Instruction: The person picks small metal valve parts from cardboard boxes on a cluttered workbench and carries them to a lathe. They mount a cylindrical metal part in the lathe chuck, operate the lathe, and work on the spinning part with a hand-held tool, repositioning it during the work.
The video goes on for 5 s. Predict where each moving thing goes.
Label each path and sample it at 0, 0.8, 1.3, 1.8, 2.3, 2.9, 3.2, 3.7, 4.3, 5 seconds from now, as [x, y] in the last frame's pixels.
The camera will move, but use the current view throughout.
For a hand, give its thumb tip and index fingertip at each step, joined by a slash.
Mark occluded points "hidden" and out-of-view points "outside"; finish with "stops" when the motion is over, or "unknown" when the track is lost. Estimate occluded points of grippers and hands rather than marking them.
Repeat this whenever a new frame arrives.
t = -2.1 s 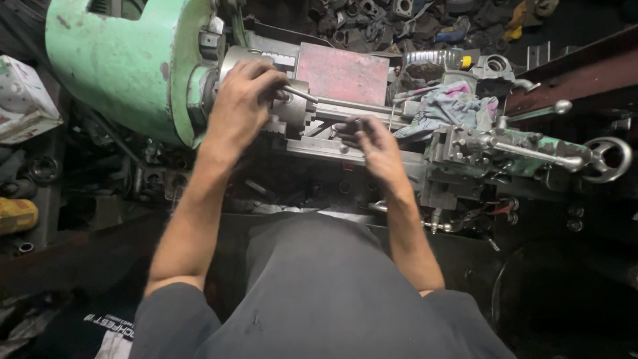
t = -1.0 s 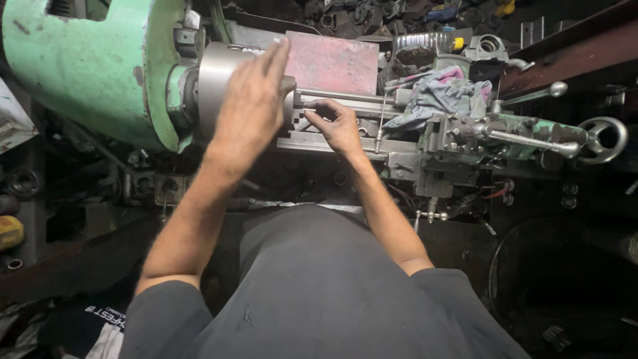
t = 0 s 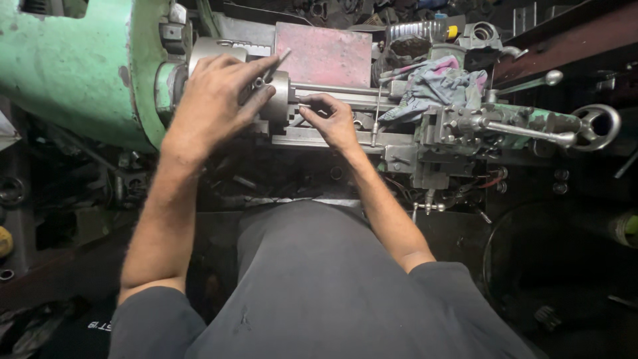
T-handle chuck key: [260, 82] [291, 71] [278, 72] [281, 87] [265, 149] [330, 145] [351, 118] [337, 85] [334, 101] [353, 115]
left hand: [274, 91]/[276, 53] [268, 98]/[288, 51] [263, 89]/[270, 65] [244, 100]/[271, 80] [249, 166]/[247, 158] [219, 85]/[191, 73] [222, 142]/[204, 144] [186, 197]/[150, 185] [190, 193]/[149, 186] [191, 149]/[187, 146]
right hand: [301, 111]/[302, 102] [300, 111]/[302, 98] [304, 61]/[298, 55] [288, 91]/[309, 86] [270, 172]/[258, 150] [327, 154]/[331, 145] [345, 128]/[347, 119] [333, 97]/[336, 84] [333, 114]/[335, 98] [349, 123]/[352, 112]

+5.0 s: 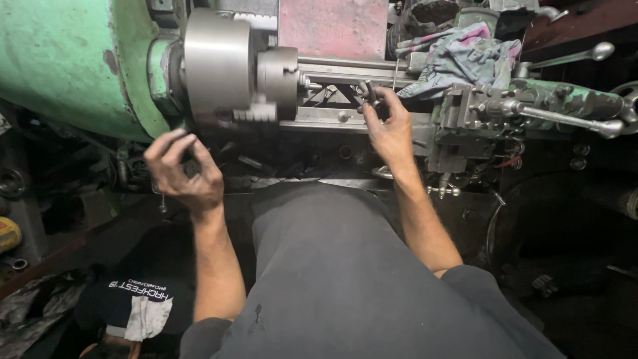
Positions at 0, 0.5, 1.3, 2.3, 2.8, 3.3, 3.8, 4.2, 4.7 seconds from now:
T-handle chuck key: [368, 95] [369, 78] [368, 91] [366, 82] [426, 44] hidden hidden hidden [282, 152]
round steel lathe chuck: [231, 70] [231, 70] [231, 70] [231, 70] [230, 75] [249, 76] [235, 75] stops
left hand: [193, 139]/[189, 137] [195, 130]/[187, 127] [231, 186]/[224, 176] [265, 183]/[261, 171] [217, 104]/[200, 84] [234, 69]/[219, 43] [280, 124]/[277, 105] [283, 111]/[281, 92] [270, 173]/[270, 162]
right hand: [364, 104]/[367, 91] [361, 80]/[375, 74] [383, 112]/[389, 106] [362, 85]/[373, 85] [409, 55]/[418, 46] [303, 116]/[287, 111] [315, 60]/[294, 48] [295, 44]/[277, 38] [300, 155]/[283, 143]

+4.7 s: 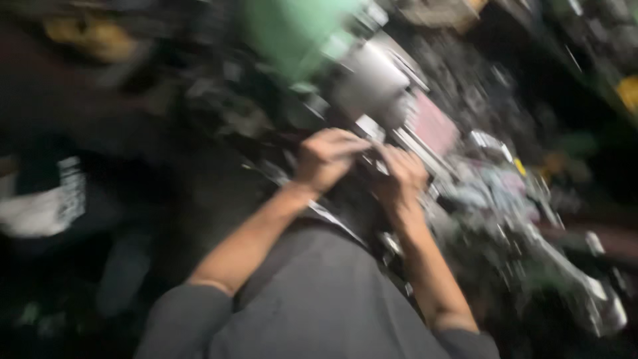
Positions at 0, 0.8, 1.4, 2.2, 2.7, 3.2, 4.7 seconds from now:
T-handle chuck key: [371, 148] [375, 135] [373, 134] [372, 133] [460, 171] [415, 161] [415, 161]
long thin metal hand tool: [460, 163] [460, 163] [460, 163] [460, 163] [444, 166] [434, 168] [425, 159]
left hand: [352, 154]/[365, 143] [351, 137]/[372, 129] [357, 138]/[373, 133] [350, 127]/[361, 120] [335, 114]/[331, 102] [323, 119]/[321, 105] [235, 126]/[213, 102]
right hand: [374, 162]/[375, 143] [387, 174]/[385, 130] [463, 167]/[536, 162] [376, 143]/[397, 123] [446, 166]/[451, 170] [421, 165]/[433, 167] [425, 165]/[425, 161]

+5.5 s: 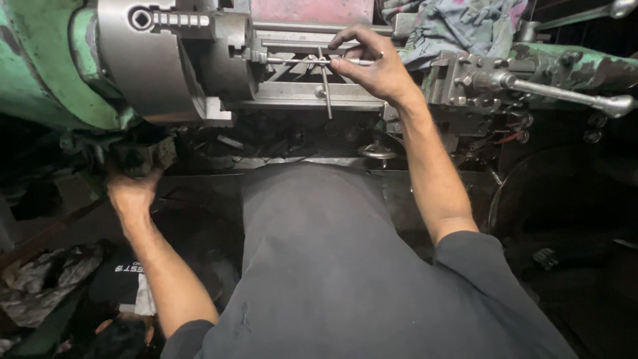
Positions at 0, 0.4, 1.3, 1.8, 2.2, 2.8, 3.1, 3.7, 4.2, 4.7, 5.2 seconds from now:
long thin metal hand tool: [324, 62] [321, 62] [319, 62] [318, 62] [317, 61] [317, 61] [317, 61] [316, 62] stops
right hand: [332, 64]/[333, 49] [334, 61]/[344, 63] [334, 59]/[347, 65] [333, 58]/[344, 63] [332, 57]/[343, 62] [329, 57]/[342, 62] [328, 56]/[341, 62] [327, 55]/[341, 62] [324, 54]/[338, 61] [321, 54]/[337, 62] [319, 56]/[335, 62]

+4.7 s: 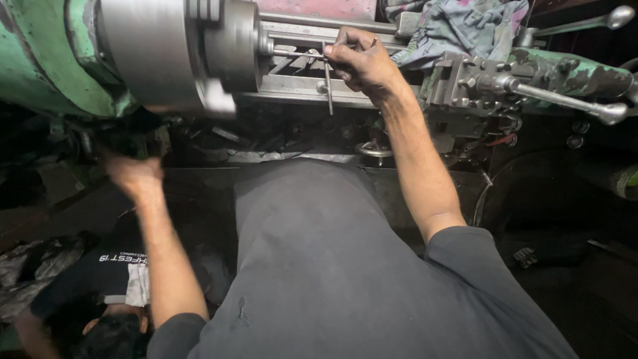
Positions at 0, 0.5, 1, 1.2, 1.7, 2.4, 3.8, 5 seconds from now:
long thin metal hand tool: [319, 55] [315, 54] [313, 55] [314, 57] [320, 57] [367, 50] [356, 62] [356, 62]
left hand: [155, 148]/[92, 139] [157, 147]/[103, 131] [155, 145]/[104, 137] [155, 146]/[101, 133] [160, 150]/[101, 130] [160, 146]/[110, 134] [234, 143]/[227, 135] [257, 147]/[257, 132]
right hand: [327, 49]/[342, 57] [324, 50]/[340, 57] [326, 49]/[339, 55] [328, 49]/[339, 56] [342, 51]/[354, 55] [358, 98]/[365, 64] [330, 108]/[329, 97] [338, 64]/[339, 62]

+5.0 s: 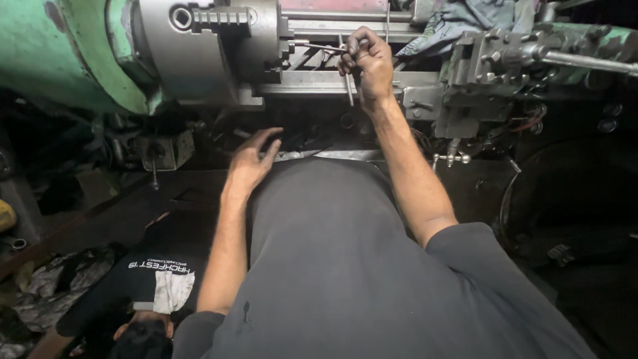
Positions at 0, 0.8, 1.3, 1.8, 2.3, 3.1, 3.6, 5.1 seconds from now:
long thin metal hand tool: [388, 22] [388, 22] [388, 22] [388, 22] [388, 22] [388, 22] [388, 22] [352, 38]
short thin metal rod: [324, 47] [327, 45] [316, 44] [310, 44] [310, 44] hidden hidden hidden
left hand: [279, 142]/[278, 128] [174, 152]/[143, 135] [173, 149]/[151, 135] [172, 148]/[143, 132] [171, 152]/[138, 131] [171, 149]/[140, 132] [175, 151]/[140, 131] [176, 151]/[142, 131]
right hand: [355, 55]/[356, 52] [360, 32]/[360, 46] [341, 33]/[337, 38] [327, 33]/[331, 43] [325, 40]/[329, 44] [304, 109]/[306, 75] [370, 77]/[383, 65] [362, 51]/[363, 46]

